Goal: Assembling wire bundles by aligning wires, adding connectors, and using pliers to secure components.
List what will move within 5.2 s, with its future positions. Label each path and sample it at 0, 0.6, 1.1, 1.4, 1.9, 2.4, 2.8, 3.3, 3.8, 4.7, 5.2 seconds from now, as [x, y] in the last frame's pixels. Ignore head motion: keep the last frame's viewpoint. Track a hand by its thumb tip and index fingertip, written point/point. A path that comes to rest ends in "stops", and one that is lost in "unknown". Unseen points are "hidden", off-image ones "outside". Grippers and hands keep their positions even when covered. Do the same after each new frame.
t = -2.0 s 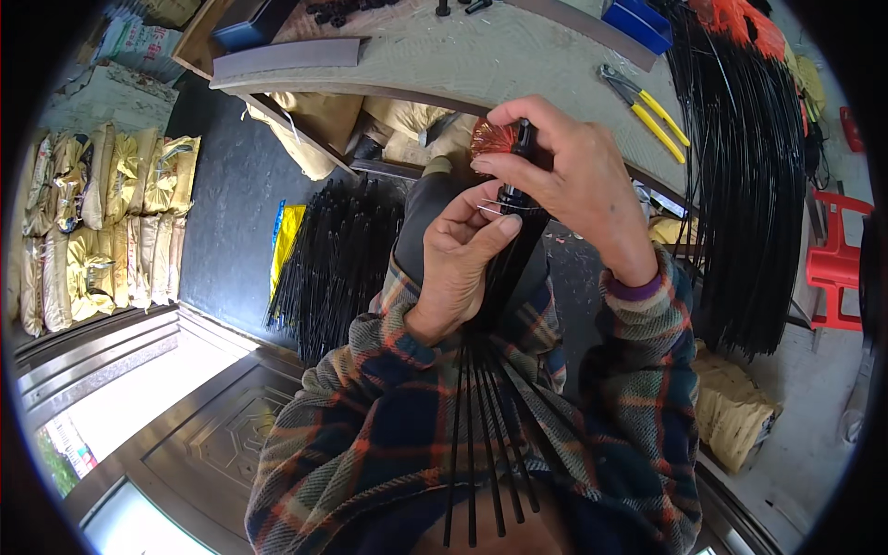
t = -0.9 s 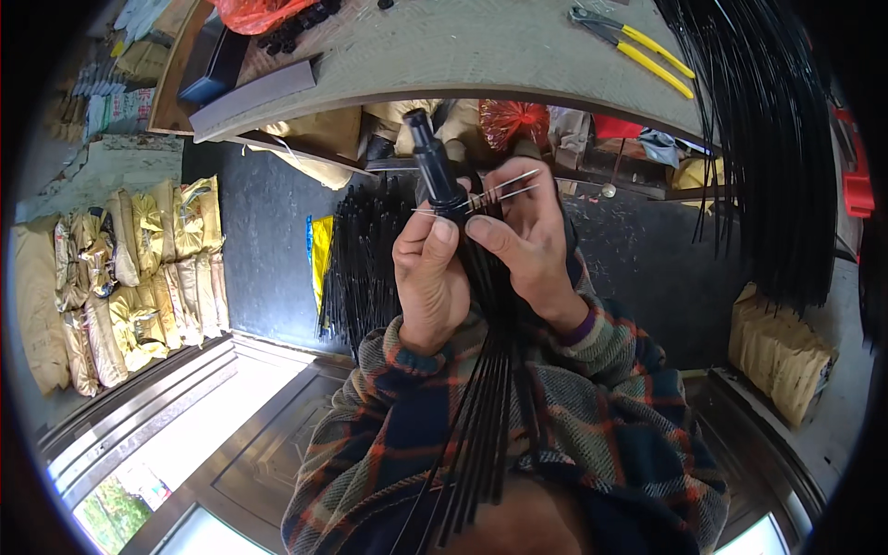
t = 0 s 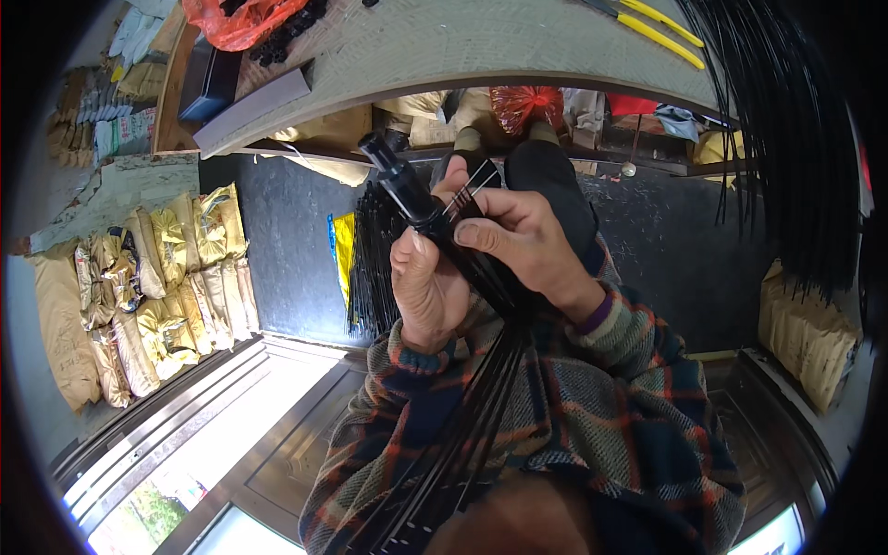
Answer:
bundle of black wire ribs: [511, 308] [376, 246] [334, 273] [394, 285] [395, 282] [401, 287] [376, 288] [387, 297] [360, 316] [453, 214] [432, 252]
black tubular connector: [400, 180] [409, 191] [326, 230] [332, 233] [329, 235] [330, 242] [329, 257] [337, 263] [356, 303] [469, 195] [448, 238]
yellow-handled pliers: [641, 21] [641, 21] [641, 21] [641, 21] [641, 21] [641, 21] [641, 21] [641, 21] [641, 21] [617, 10] [574, 188]
left hand: [418, 240]/[438, 180] [442, 248]/[383, 200] [355, 258]/[336, 242] [351, 272]/[337, 236] [354, 261]/[349, 232] [346, 276]/[352, 243] [343, 287]/[372, 250] [345, 296]/[371, 251] [373, 344]/[395, 278] [501, 213]/[492, 187] [477, 238]/[456, 234]
right hand: [460, 233]/[453, 235] [440, 242]/[452, 232] [398, 259]/[394, 237] [394, 260]/[397, 245] [391, 267]/[389, 242] [395, 269]/[397, 254] [397, 284]/[401, 264] [400, 281]/[403, 267] [414, 309]/[417, 252] [626, 19]/[644, 12] [603, 179]/[585, 158]

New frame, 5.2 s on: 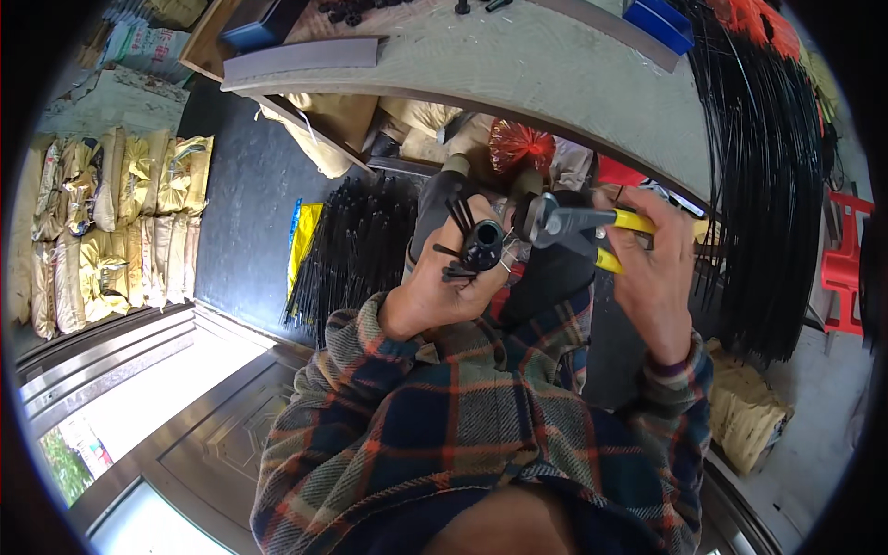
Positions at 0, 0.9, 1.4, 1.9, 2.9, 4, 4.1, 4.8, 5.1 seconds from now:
bundle of black wire ribs: [465, 253] [508, 275] [460, 352] [470, 344] [485, 316] [405, 278] [407, 278] [383, 264] [390, 260]
black tubular connector: [484, 244] [543, 270] [490, 346] [497, 336] [506, 304] [438, 276] [440, 278] [413, 261] [423, 256]
yellow-handled pliers: [597, 233] [594, 285] [575, 344] [585, 331] [581, 299] [541, 191] [539, 185] [591, 258] [557, 271]
left hand: [507, 252]/[496, 243] [519, 282]/[520, 239] [520, 380]/[551, 316] [517, 382]/[557, 307] [532, 348]/[547, 267] [480, 270]/[480, 198] [479, 271]/[480, 199] [467, 270]/[464, 170] [474, 274]/[461, 173]
right hand: [618, 232]/[614, 212] [629, 260]/[625, 256] [598, 377]/[592, 325] [606, 355]/[608, 305] [601, 310]/[608, 288] [504, 258]/[516, 245] [502, 260]/[511, 249] [559, 241]/[551, 219] [557, 280]/[554, 260]

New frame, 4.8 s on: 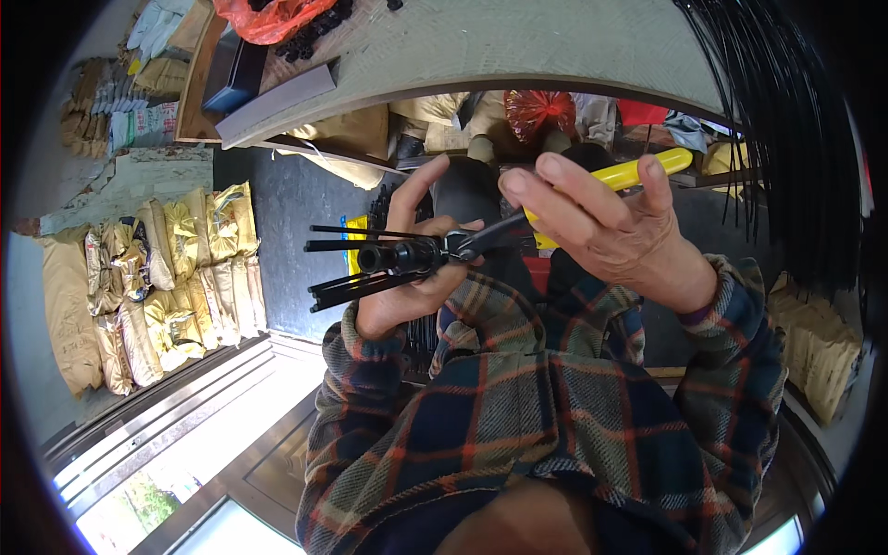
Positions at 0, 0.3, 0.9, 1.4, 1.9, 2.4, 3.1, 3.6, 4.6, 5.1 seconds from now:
bundle of black wire ribs: [375, 266] [382, 260] [396, 293] [396, 255] [387, 233] [387, 173] [353, 206] [356, 208] [338, 228] [430, 203]
black tubular connector: [402, 257] [413, 250] [437, 285] [419, 245] [414, 218] [425, 155] [373, 182] [372, 182] [347, 199] [429, 188]
yellow-handled pliers: [555, 211] [539, 234] [561, 285] [538, 222] [532, 219] [532, 252] [514, 211] [512, 217] [496, 229] outside
left hand: [460, 252]/[427, 158] [470, 254]/[428, 161] [471, 332]/[495, 244] [476, 292]/[477, 209] [385, 254]/[452, 183] [358, 202]/[470, 178] [342, 219]/[435, 183] [347, 228]/[433, 194] [337, 233]/[412, 191] [401, 195]/[458, 189]
right hand: [544, 200]/[515, 180] [559, 241]/[545, 221] [593, 298]/[565, 247] [604, 223]/[558, 183] [569, 231]/[546, 200] [571, 288]/[575, 310] [538, 251]/[534, 230] [534, 248]/[524, 219] [514, 256]/[501, 219] outside

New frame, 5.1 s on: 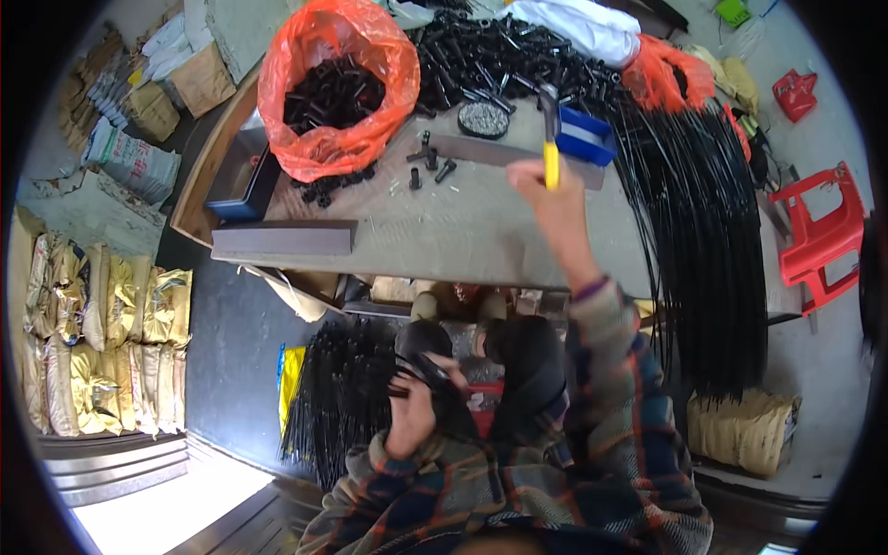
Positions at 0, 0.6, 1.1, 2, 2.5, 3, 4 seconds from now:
bundle of black wire ribs: [423, 382] [407, 369] [393, 374] [453, 449] [457, 449] [455, 444] [440, 440]
black tubular connector: [423, 369] [425, 363] [408, 366] [479, 432] [482, 431] [480, 428] [464, 423]
yellow-handled pliers: [551, 139] [480, 96] [481, 91] [540, 378] [550, 382] [558, 375] [539, 383]
left hand: [406, 375]/[441, 369] [416, 366]/[446, 358] [395, 369]/[433, 363] [475, 464]/[485, 415] [478, 463]/[488, 415] [471, 459]/[487, 410] [451, 451]/[474, 414]
right hand: [501, 187]/[505, 183] [481, 116]/[488, 111] [480, 112]/[493, 105] [499, 433]/[491, 417] [510, 439]/[500, 420] [498, 416]/[500, 404] [478, 432]/[483, 422]

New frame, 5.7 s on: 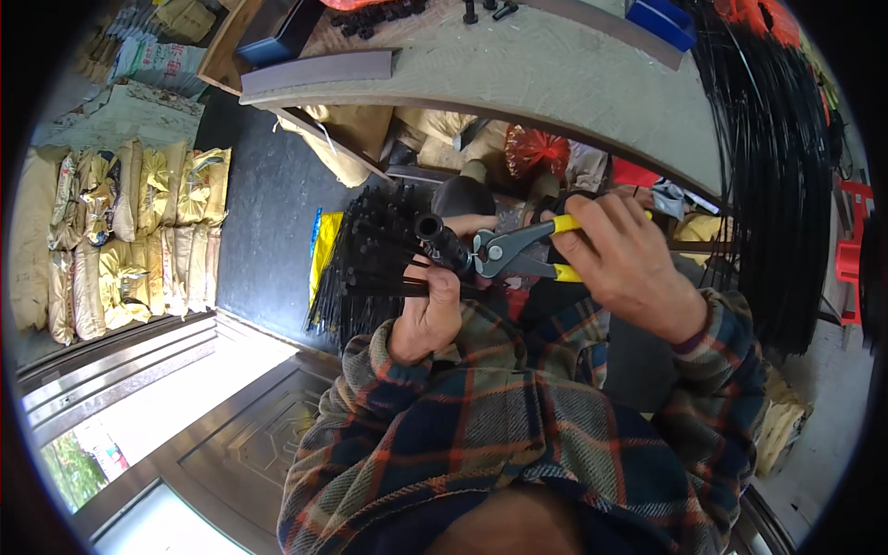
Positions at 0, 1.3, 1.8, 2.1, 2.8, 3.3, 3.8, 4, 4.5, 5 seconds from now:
bundle of black wire ribs: [409, 271] [437, 211] [562, 214] [547, 231] [568, 224] [467, 215] [434, 214] [447, 204] [460, 222] [548, 174]
black tubular connector: [443, 243] [263, 202] hidden hidden hidden hidden hidden hidden hidden hidden
yellow-handled pliers: [548, 247] [640, 96] stops
left hand: [432, 269]/[481, 224] [237, 219]/[273, 193] [543, 249]/[538, 187] [557, 257]/[560, 215] [542, 215]/[537, 215] [494, 238]/[499, 222] [465, 225]/[478, 209] [464, 218]/[477, 202] [479, 235]/[490, 218] [570, 194]/[560, 150]
right hand: [583, 253]/[571, 229] [500, 280]/[492, 265] [518, 226]/[516, 231] [512, 265]/[501, 242] [609, 229]/[561, 199] [459, 60]/[446, 60] outside [420, 12]/outside [429, 13]/outside [592, 147]/[542, 117]

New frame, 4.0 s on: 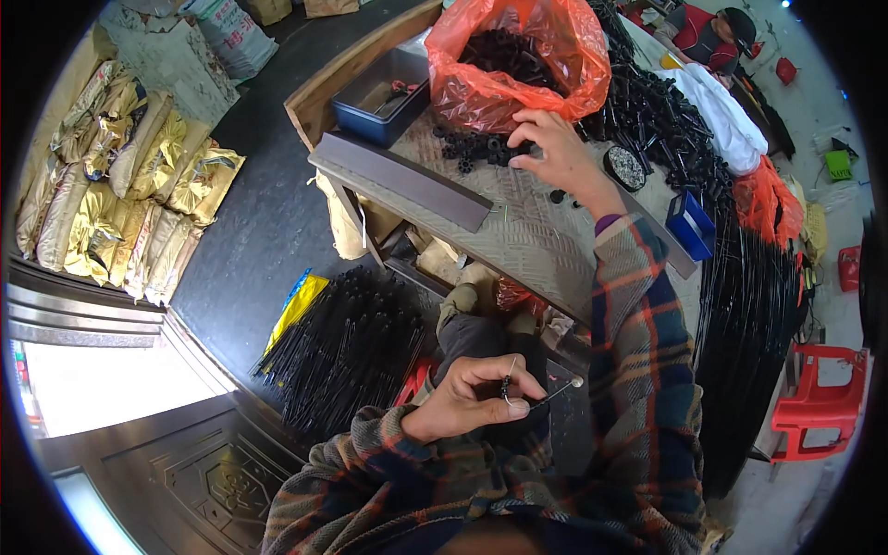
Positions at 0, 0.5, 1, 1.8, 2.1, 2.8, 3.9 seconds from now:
bundle of black wire ribs: [513, 395] [518, 411] [589, 392] [585, 394] [592, 395] [590, 410] [521, 438]
short round black cap: hidden hidden [622, 378] [614, 390] [611, 389] [598, 392] [525, 433]
left hand: [526, 414]/[535, 400] [532, 427]/[539, 413] [597, 406]/[604, 378] [597, 408]/[598, 385] [588, 408]/[595, 389] [589, 412]/[595, 379] [525, 453]/[526, 427]
right hand: [519, 163]/[518, 143] [534, 179]/[533, 155] [630, 391]/[612, 367] [597, 409]/[627, 389] [610, 399]/[623, 391] [616, 402]/[631, 383] [514, 462]/[539, 438]

